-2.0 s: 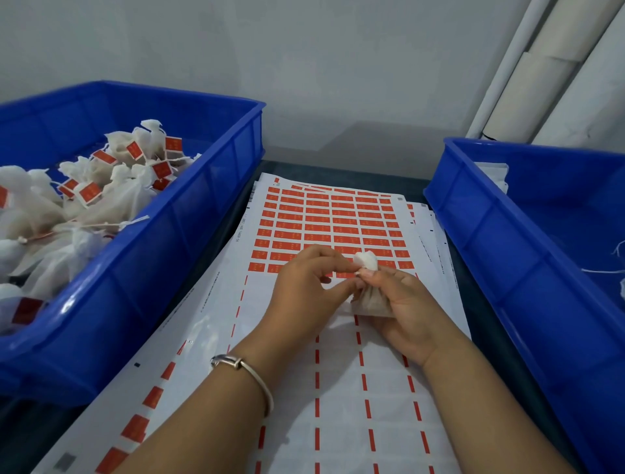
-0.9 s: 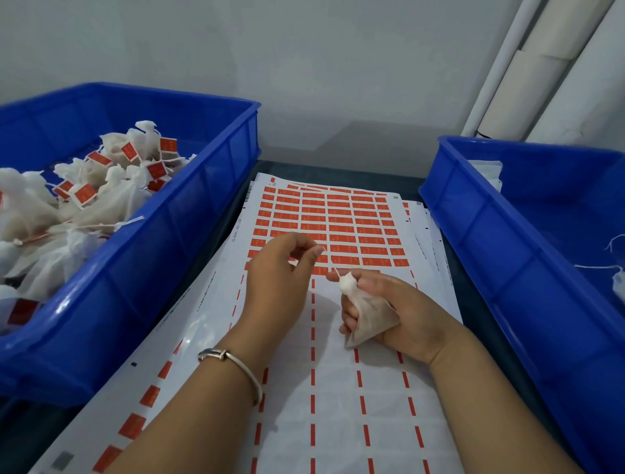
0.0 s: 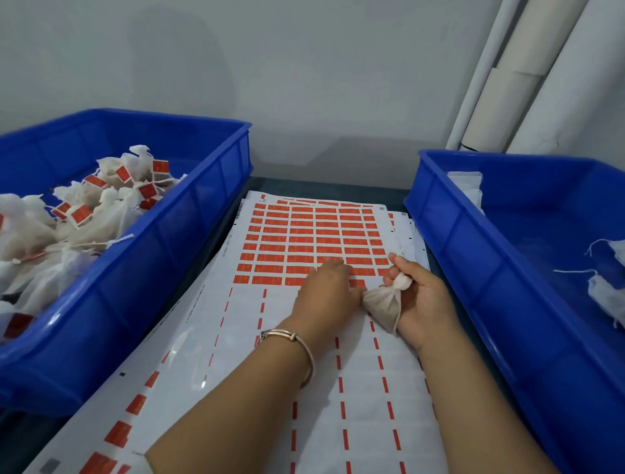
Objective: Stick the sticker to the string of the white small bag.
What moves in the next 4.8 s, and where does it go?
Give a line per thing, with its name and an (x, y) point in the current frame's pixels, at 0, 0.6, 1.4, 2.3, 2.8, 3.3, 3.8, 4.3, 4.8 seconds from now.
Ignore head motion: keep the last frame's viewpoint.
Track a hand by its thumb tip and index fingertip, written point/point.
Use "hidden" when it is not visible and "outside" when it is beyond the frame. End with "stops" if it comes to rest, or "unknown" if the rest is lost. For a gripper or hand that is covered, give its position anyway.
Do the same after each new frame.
small white drawstring bag: (385, 304) (389, 313) (389, 313) (388, 313) (388, 314) (384, 310) (324, 311) (319, 321) (318, 321)
red sticker: (355, 284) hidden hidden hidden (357, 281) (325, 257) (318, 260) (331, 274) (339, 279)
left hand: (368, 285)/(354, 268) (365, 291)/(354, 273) (366, 286)/(360, 289) (364, 275)/(358, 284) (358, 270)/(354, 272) (328, 249)/(331, 259) (303, 251)/(312, 251) (318, 264)/(328, 270) (324, 265)/(329, 271)
right hand: (385, 257)/(373, 254) (382, 267)/(375, 263) (380, 265)/(374, 259) (381, 264)/(375, 260) (383, 265)/(375, 261) (381, 258)/(376, 256) (341, 268)/(329, 268) (344, 267)/(345, 269) (348, 266)/(347, 270)

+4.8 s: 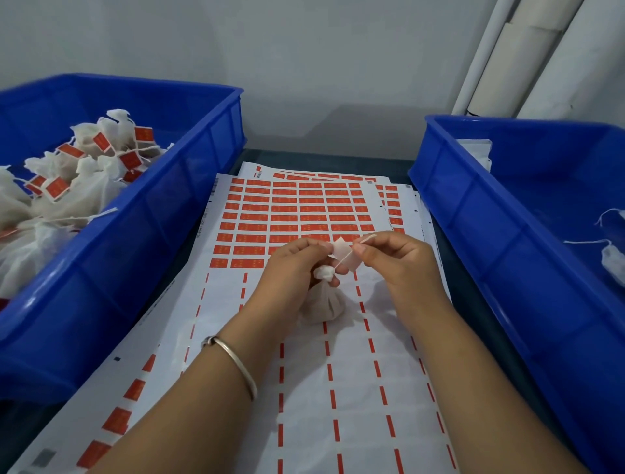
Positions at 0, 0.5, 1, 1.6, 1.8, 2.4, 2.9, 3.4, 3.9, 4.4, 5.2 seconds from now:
small white drawstring bag: (323, 298) (323, 295) (320, 293) (325, 298) (324, 298) (318, 298) (319, 296) (322, 296) (327, 270) (146, 159) (10, 224)
red sticker: (345, 254) (348, 254) (350, 255) (357, 259) (357, 259) (346, 253) (343, 251) (347, 253) (333, 231) (70, 54) outside
left hand: (328, 240)/(334, 245) (328, 239)/(336, 247) (336, 234)/(348, 246) (356, 258)/(362, 260) (359, 264)/(360, 262) (342, 241)/(344, 236) (336, 239)/(340, 242) (340, 241)/(343, 242) (325, 217)/(326, 222) (81, 54)/(78, 64) (49, 191)/(45, 198)
right hand: (354, 240)/(353, 244) (354, 240)/(355, 245) (358, 238)/(360, 239) (363, 235)/(362, 236) (362, 236)/(361, 238) (346, 246)/(354, 225) (344, 246)/(358, 220) (350, 241)/(361, 219) (351, 250)/(344, 246) (339, 262)/(330, 263) (334, 266)/(325, 270)

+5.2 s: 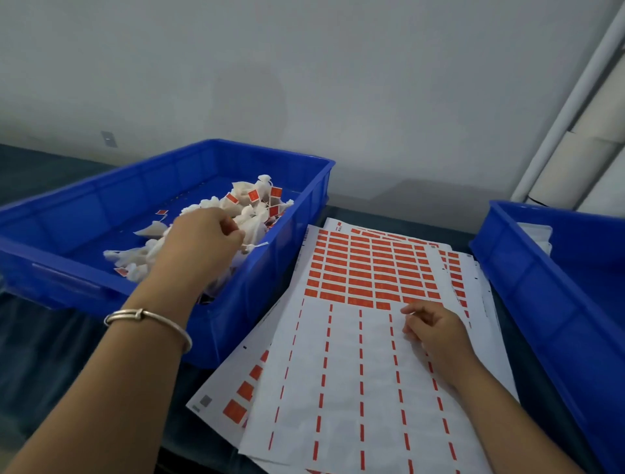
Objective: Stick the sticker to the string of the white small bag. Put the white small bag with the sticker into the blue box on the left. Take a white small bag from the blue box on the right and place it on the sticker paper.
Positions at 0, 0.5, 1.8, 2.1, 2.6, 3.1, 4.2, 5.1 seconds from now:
small white drawstring bag: (210, 243) (160, 256) (160, 256) (160, 256) (160, 256) hidden hidden hidden
small white drawstring bag: hidden hidden (566, 273) (598, 231) (426, 250) (403, 300) (415, 326) (403, 314)
red sticker: (224, 224) (185, 250) stops
left hand: (239, 227)/(238, 231) (403, 316)/(397, 310) (433, 337)/(416, 303) (433, 338)/(414, 304) (455, 283)/(425, 250) (398, 274)/(403, 275) (433, 302)/(437, 311) (403, 276)/(414, 279)
right hand: (406, 312)/(399, 313) (416, 288)/(413, 294) (569, 284)/(569, 288) (604, 228)/(606, 224) (428, 252)/(439, 246) (405, 300)/(419, 274) (454, 289)/(439, 293) (426, 291)/(405, 285)

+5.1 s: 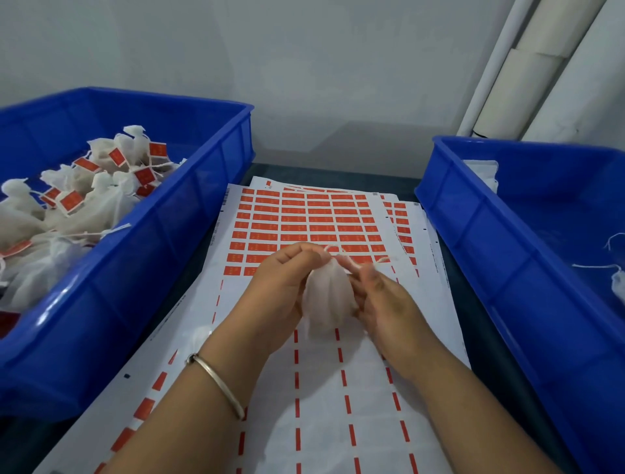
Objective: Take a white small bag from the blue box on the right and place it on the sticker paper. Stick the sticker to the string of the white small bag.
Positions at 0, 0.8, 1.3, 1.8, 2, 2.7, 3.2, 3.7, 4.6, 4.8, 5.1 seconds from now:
small white drawstring bag: (327, 297) (366, 295) (395, 276) (363, 311) (358, 319) (355, 301) (353, 299) (369, 287) (365, 299) stops
left hand: (328, 245)/(339, 249) (288, 228)/(292, 229) (363, 285)/(368, 291) (361, 273)/(370, 279) (354, 270)/(363, 278) (335, 259)/(342, 267) (335, 275)/(343, 277) (365, 290)/(353, 256) (356, 282)/(365, 264) (353, 273)/(354, 266) (336, 261)/(338, 258)
right hand: (350, 265)/(329, 257) (353, 279)/(348, 289) (380, 257)/(376, 241) (342, 292)/(328, 309) (332, 309)/(326, 318) (328, 295)/(344, 282) (335, 285)/(335, 270) (358, 272)/(355, 265) (363, 276)/(344, 263) (359, 276)/(342, 266) (350, 277)/(343, 266)

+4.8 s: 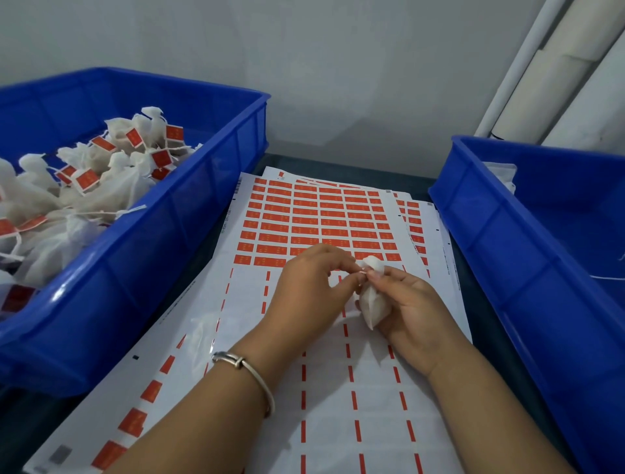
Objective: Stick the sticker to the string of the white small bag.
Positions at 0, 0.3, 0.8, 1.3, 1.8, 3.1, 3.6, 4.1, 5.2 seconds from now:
small white drawstring bag: (374, 297) (374, 297) (369, 310) (347, 322) (362, 319) (363, 321) (363, 322) (365, 312) (358, 315)
red sticker: (330, 265) (330, 265) (330, 265) (330, 265) (330, 265) (338, 266) (336, 262) (318, 243) (391, 267)
left hand: (366, 269)/(368, 262) (349, 256)/(352, 253) (321, 237)/(322, 237) (356, 262)/(359, 258) (344, 260)/(332, 248) (343, 259)/(337, 259) (335, 252)/(334, 264) (319, 238)/(322, 248) (368, 256)/(379, 268)
right hand: (373, 272)/(356, 261) (362, 272)/(356, 262) (350, 290)/(342, 275) (365, 271)/(345, 269) (373, 272)/(365, 256) (369, 270)/(359, 262) (373, 272)/(362, 261) (391, 261)/(377, 259) (396, 253)/(395, 256)

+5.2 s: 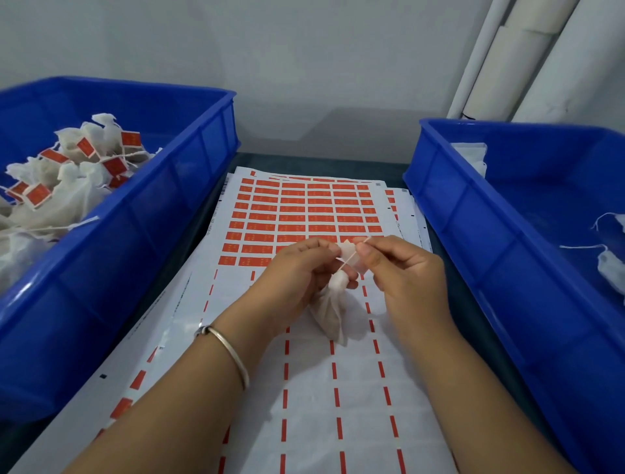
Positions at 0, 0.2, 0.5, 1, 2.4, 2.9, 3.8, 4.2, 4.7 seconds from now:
small white drawstring bag: (330, 307) (329, 306) (327, 306) (324, 301) (320, 313) (321, 308) (322, 301) (323, 309) (178, 204)
red sticker: (352, 256) (352, 255) (351, 254) (355, 258) (357, 261) (350, 255) (348, 252) (333, 263) (170, 114)
left hand: (338, 247)/(349, 258) (338, 245)/(350, 254) (337, 241)/(347, 245) (343, 244)/(356, 252) (365, 262)/(358, 265) (358, 260)/(352, 260) (347, 251)/(348, 256) (337, 266)/(339, 270) (166, 126)/(162, 124)
right hand: (361, 242)/(360, 244) (362, 241)/(359, 247) (360, 242)/(356, 244) (363, 239)/(364, 239) (364, 239)/(362, 236) (357, 244)/(362, 234) (354, 242)/(374, 222) (335, 269)/(333, 257) (318, 277)/(318, 249)

